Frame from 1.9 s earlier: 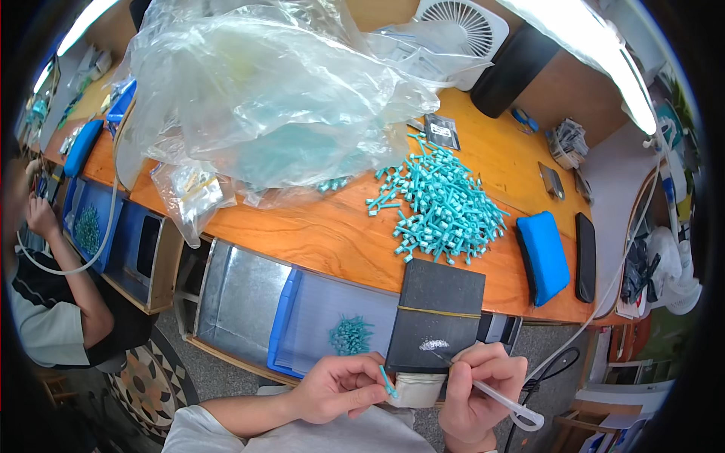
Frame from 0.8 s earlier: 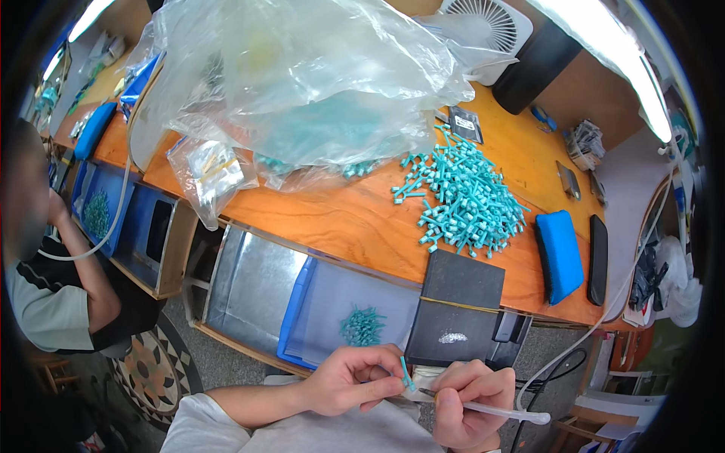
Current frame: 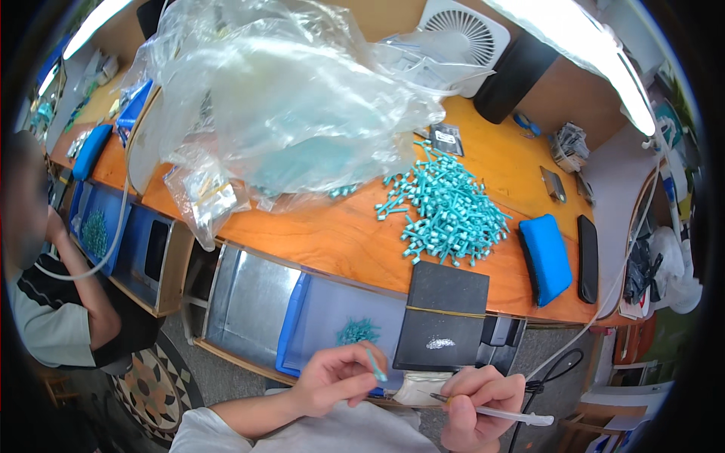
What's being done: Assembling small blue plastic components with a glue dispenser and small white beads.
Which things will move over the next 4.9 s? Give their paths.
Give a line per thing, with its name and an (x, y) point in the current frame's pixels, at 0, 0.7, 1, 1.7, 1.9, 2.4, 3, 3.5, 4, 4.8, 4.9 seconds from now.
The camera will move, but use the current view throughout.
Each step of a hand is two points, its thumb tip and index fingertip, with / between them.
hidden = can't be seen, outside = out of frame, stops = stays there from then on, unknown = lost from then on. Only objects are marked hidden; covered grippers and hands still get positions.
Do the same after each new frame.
needle-tipped dispenser pen with clear tube: (483, 410) (559, 280) (547, 271) (467, 386) (473, 392) (484, 388) (474, 395) (481, 397) (489, 397) (505, 388) (480, 388)
blue fabric pouch: (546, 259) (544, 253) (536, 248) (436, 364) (446, 373) (457, 365) (456, 370) (461, 370) (468, 371) (483, 361) (462, 359)
left hand: (373, 384)/(379, 381) (341, 355)/(336, 352) (339, 353)/(336, 348) (340, 348)/(335, 347) (344, 353)/(340, 350) (360, 369)/(357, 365) (368, 378)/(365, 375) (369, 381)/(364, 377) (370, 386)/(365, 382) stops
right hand: (457, 398)/(480, 400) (529, 272)/(567, 242) (522, 269)/(553, 242) (436, 397)/(450, 382) (451, 402)/(465, 391) (465, 402)/(470, 382) (460, 402)/(451, 387) (472, 400)/(462, 385) (477, 400)/(468, 388) (473, 399)/(486, 381) (471, 394)/(461, 378)

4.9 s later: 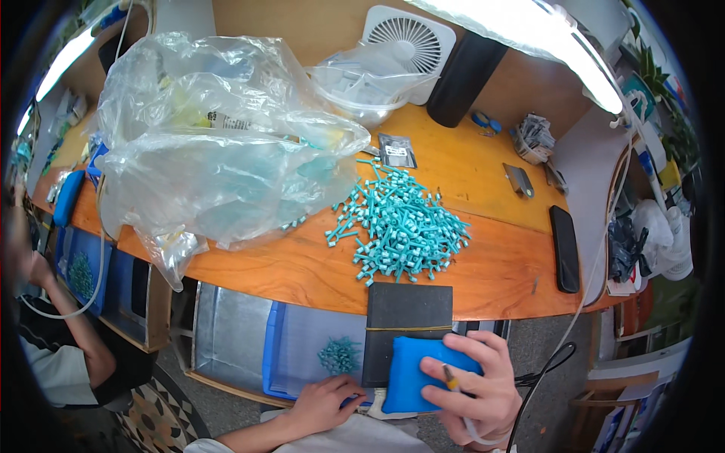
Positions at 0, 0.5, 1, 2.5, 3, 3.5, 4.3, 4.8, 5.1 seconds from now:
needle-tipped dispenser pen with clear tube: (459, 399) (498, 400) (529, 282) (489, 390) (468, 392) (454, 418) (491, 345) (459, 344) (454, 343)
blue fabric pouch: (431, 375) (462, 378) (513, 266) (515, 272) stops
small teal plastic component: hidden hidden hidden (334, 273) (395, 398) (387, 425) (357, 399) (363, 397) (363, 398)
left hand: (362, 401)/(357, 396) (331, 387)/(331, 379) (311, 290)/(309, 280) (316, 280)/(311, 278) (363, 395)/(367, 393) (371, 423)/(374, 416) (354, 408)/(355, 401) (360, 407)/(362, 406) (361, 407)/(363, 406)
right hand: (451, 404)/(437, 391) (458, 415)/(471, 396) (506, 290)/(525, 265) (472, 387)/(472, 376) (418, 407)/(447, 384) (404, 434)/(435, 425) (475, 336)/(465, 327) (434, 337)/(454, 331) (428, 334)/(447, 330)

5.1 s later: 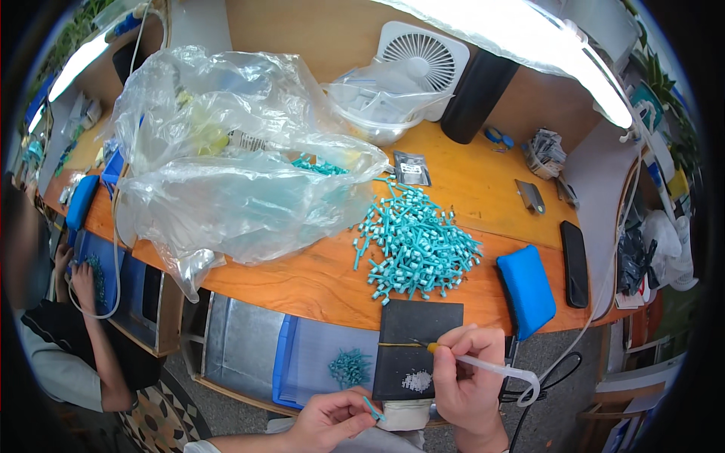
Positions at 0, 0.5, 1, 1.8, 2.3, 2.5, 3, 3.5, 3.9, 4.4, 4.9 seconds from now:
needle-tipped dispenser pen with clear tube: (464, 359) (466, 358) (471, 428) (437, 435) (437, 436) (433, 437) (506, 358) (489, 343) (493, 370) (437, 438) (437, 439)
right hand: (440, 350)/(459, 347) (443, 351)/(462, 347) (452, 428)/(480, 421) (412, 433)/(436, 438) (411, 432)/(434, 438) (407, 433)/(429, 439) (487, 345)/(505, 346) (467, 334)/(486, 333) (468, 359)/(489, 361) (415, 434)/(436, 441) (412, 435)/(435, 438)

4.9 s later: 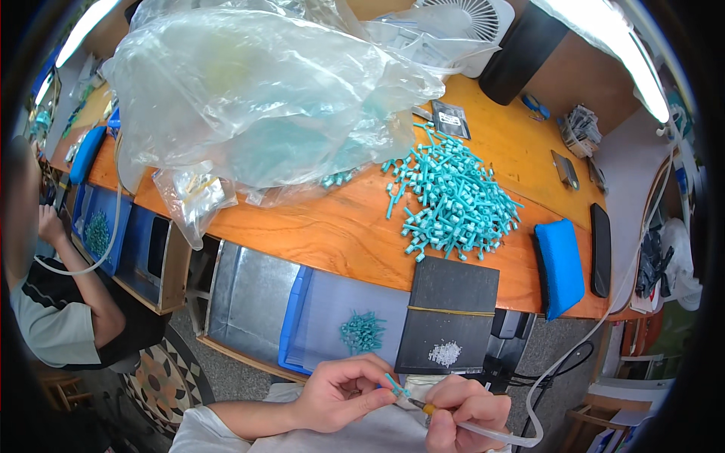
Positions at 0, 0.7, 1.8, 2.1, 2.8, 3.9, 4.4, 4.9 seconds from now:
needle-tipped dispenser pen with clear tube: (458, 422) (457, 422) (506, 350) (506, 349) (505, 348) (503, 345) (504, 347) (501, 352)
right hand: (432, 415)/(456, 421) (433, 416)/(455, 423) (488, 335)/(507, 340) (488, 332)/(507, 338) (485, 333)/(503, 339) (484, 332)/(501, 336) (484, 332)/(503, 337) (480, 338)/(502, 341)

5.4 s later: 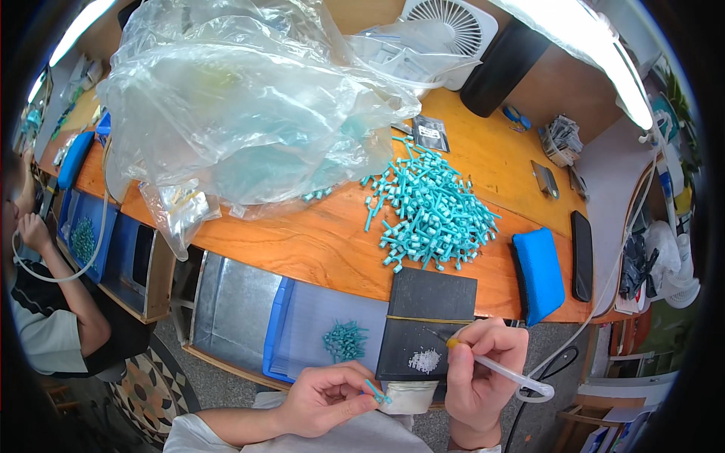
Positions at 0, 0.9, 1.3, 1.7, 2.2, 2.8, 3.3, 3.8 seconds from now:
needle-tipped dispenser pen with clear tube: (480, 358) (443, 427) (441, 427) (456, 424) (485, 355) (484, 374) (445, 427) (440, 426)
right hand: (458, 346)/(479, 348) (417, 421)/(443, 429) (414, 420)/(439, 428) (429, 416)/(459, 415) (465, 340)/(484, 346) (466, 358)/(487, 364) (419, 419)/(447, 429) (416, 418)/(441, 426)

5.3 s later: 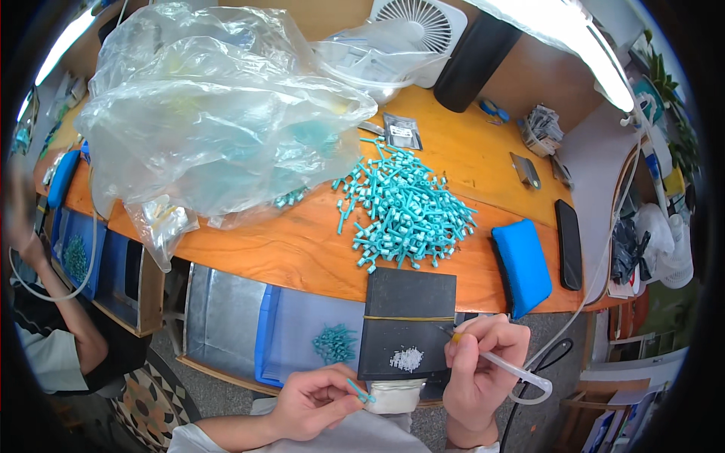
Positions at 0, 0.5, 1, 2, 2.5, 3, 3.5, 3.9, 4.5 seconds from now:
needle-tipped dispenser pen with clear tube: (487, 354) (487, 352) (489, 351) (474, 392) (463, 415) (431, 425) (429, 426) (451, 429) (465, 364)

